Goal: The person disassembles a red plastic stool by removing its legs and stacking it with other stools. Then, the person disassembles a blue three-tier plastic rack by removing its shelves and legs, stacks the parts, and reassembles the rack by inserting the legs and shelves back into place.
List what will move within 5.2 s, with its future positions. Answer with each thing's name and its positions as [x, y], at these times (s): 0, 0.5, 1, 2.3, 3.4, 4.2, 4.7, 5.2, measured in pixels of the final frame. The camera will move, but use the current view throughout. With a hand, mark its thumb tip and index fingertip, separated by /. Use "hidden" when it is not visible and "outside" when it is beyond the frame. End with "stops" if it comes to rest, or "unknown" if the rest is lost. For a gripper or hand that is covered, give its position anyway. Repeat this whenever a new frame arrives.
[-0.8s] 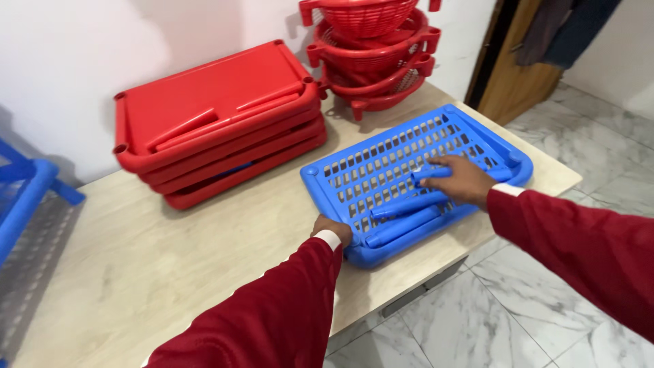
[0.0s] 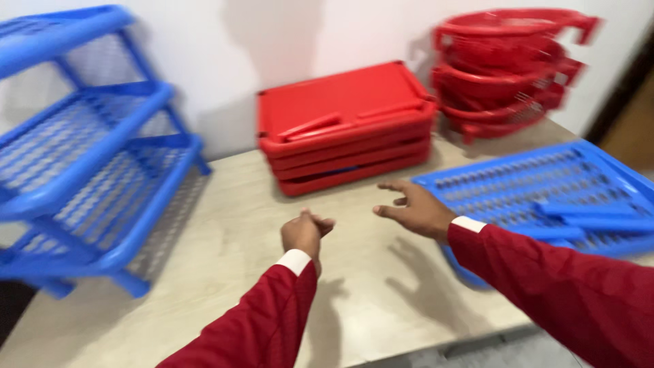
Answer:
blue three-tier plastic rack: [77, 158] [16, 155] outside outside outside outside outside outside
left hand: [308, 212]/[317, 217] [61, 177]/[20, 189] [69, 164]/[51, 151] [99, 167]/[82, 165] [104, 168]/[85, 167] stops
right hand: [375, 210]/[379, 185] [97, 202]/[106, 175] outside outside/[15, 119] outside/[25, 123] [3, 108]/[27, 122] outside/[16, 123] outside/[22, 123]

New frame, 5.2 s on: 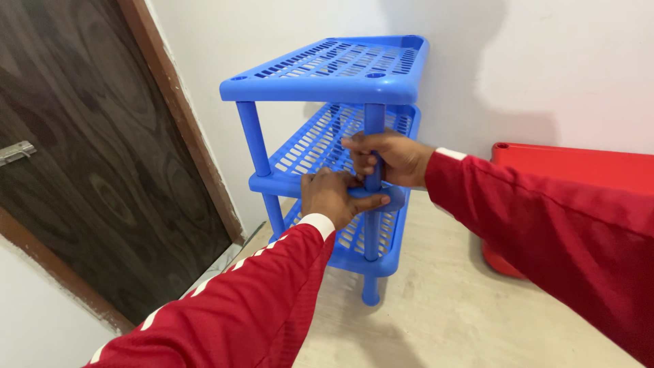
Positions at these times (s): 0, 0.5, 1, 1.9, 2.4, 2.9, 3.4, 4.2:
left hand: [388, 203]/[359, 191] [386, 201]/[360, 189] [386, 200]/[360, 189] [387, 202]/[362, 187] [389, 199]/[362, 190] [390, 197]/[363, 186] [377, 205]/[353, 176] [280, 124]/[228, 65]
right hand: [341, 139]/[360, 150] [344, 131]/[353, 147] [347, 132]/[353, 149] [347, 144]/[354, 153] [348, 132]/[358, 150] [354, 126]/[366, 143] [360, 158]/[372, 148] [381, 189]/[407, 169]

